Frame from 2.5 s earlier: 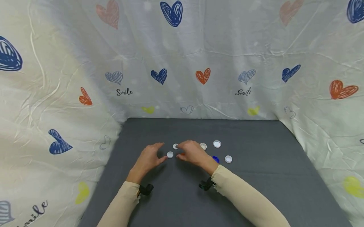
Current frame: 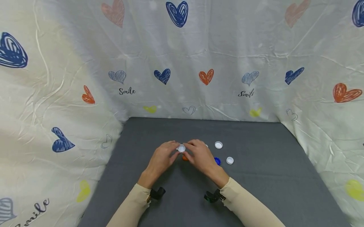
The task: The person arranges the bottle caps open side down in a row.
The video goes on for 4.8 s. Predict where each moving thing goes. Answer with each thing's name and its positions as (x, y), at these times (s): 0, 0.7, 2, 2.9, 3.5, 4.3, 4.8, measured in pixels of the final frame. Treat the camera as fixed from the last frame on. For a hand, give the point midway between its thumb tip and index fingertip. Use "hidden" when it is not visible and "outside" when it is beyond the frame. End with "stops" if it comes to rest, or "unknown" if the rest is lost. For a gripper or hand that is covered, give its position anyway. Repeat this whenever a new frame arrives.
white bottle cap with green logo: (181, 148) (191, 155) (192, 158) (193, 160) (179, 167) (164, 184) (164, 188)
left hand: (179, 150) (189, 157) (190, 160) (188, 161) (178, 168) (164, 185) (163, 188)
right hand: (181, 149) (190, 157) (195, 159) (193, 162) (179, 168) (164, 185) (163, 189)

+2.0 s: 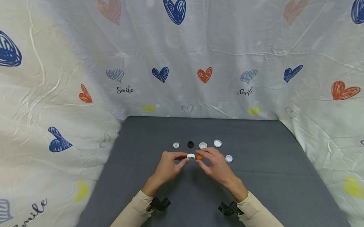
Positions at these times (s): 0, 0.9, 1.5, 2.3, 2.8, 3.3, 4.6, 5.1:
white bottle cap with green logo: (191, 157) (191, 159) (178, 166) (163, 183) (163, 187) stops
left hand: (189, 159) (187, 160) (177, 167) (162, 184) (162, 187) (159, 181) (177, 153) (180, 155)
right hand: (194, 158) (191, 161) (178, 167) (163, 184) (162, 188) (165, 186) (186, 151) (187, 153)

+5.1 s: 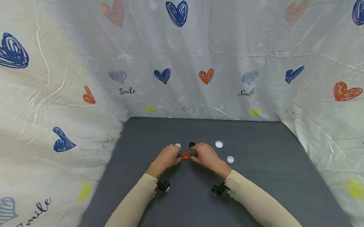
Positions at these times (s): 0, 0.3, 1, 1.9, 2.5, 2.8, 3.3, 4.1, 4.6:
orange bottle cap: (186, 156) (186, 156) (186, 156) (189, 153) (192, 149) (195, 152) (197, 152) (195, 152) (196, 155)
left hand: (182, 155) (182, 158) (182, 158) (187, 154) (191, 150) (193, 154) stops
right hand: (189, 153) (189, 155) (187, 158) (189, 153) (193, 150) (195, 153) (197, 153) (198, 154) (196, 156)

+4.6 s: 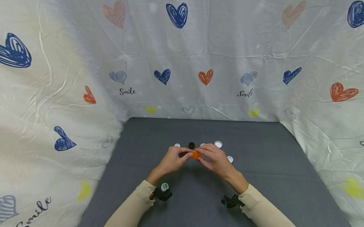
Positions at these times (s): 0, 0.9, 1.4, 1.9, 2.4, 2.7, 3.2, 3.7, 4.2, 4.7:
orange bottle cap: (195, 154) (191, 163) (181, 180) (179, 186) (179, 190) stops
left hand: (192, 154) (189, 164) (180, 181) (178, 189) (177, 192) (177, 192) (177, 177) (184, 163) (192, 157) (198, 157)
right hand: (195, 156) (191, 164) (182, 181) (179, 188) (179, 191) (179, 191) (186, 176) (197, 162) (202, 157) (203, 156)

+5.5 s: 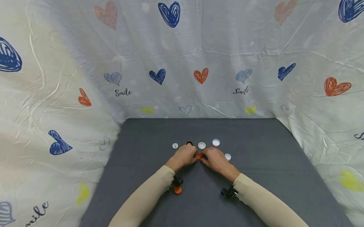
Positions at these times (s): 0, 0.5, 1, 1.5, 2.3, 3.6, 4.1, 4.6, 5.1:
orange bottle cap: (198, 156) (199, 156) (198, 153) (196, 151) (197, 151) (194, 153) (195, 153) (195, 159) (194, 173)
left hand: (194, 158) (194, 158) (195, 153) (194, 152) (193, 152) (192, 153) (191, 154) (193, 160) (192, 174)
right hand: (200, 157) (200, 158) (199, 154) (196, 151) (196, 152) (194, 154) (196, 155) (196, 160) (194, 175)

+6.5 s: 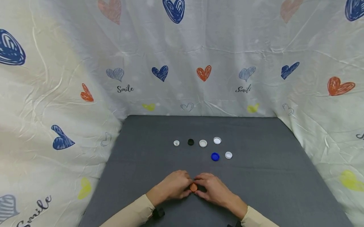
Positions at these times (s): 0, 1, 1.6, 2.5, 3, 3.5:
left hand: (190, 189) (196, 159) (208, 155) (211, 158) stops
right hand: (193, 188) (210, 159) (216, 154) (218, 156) stops

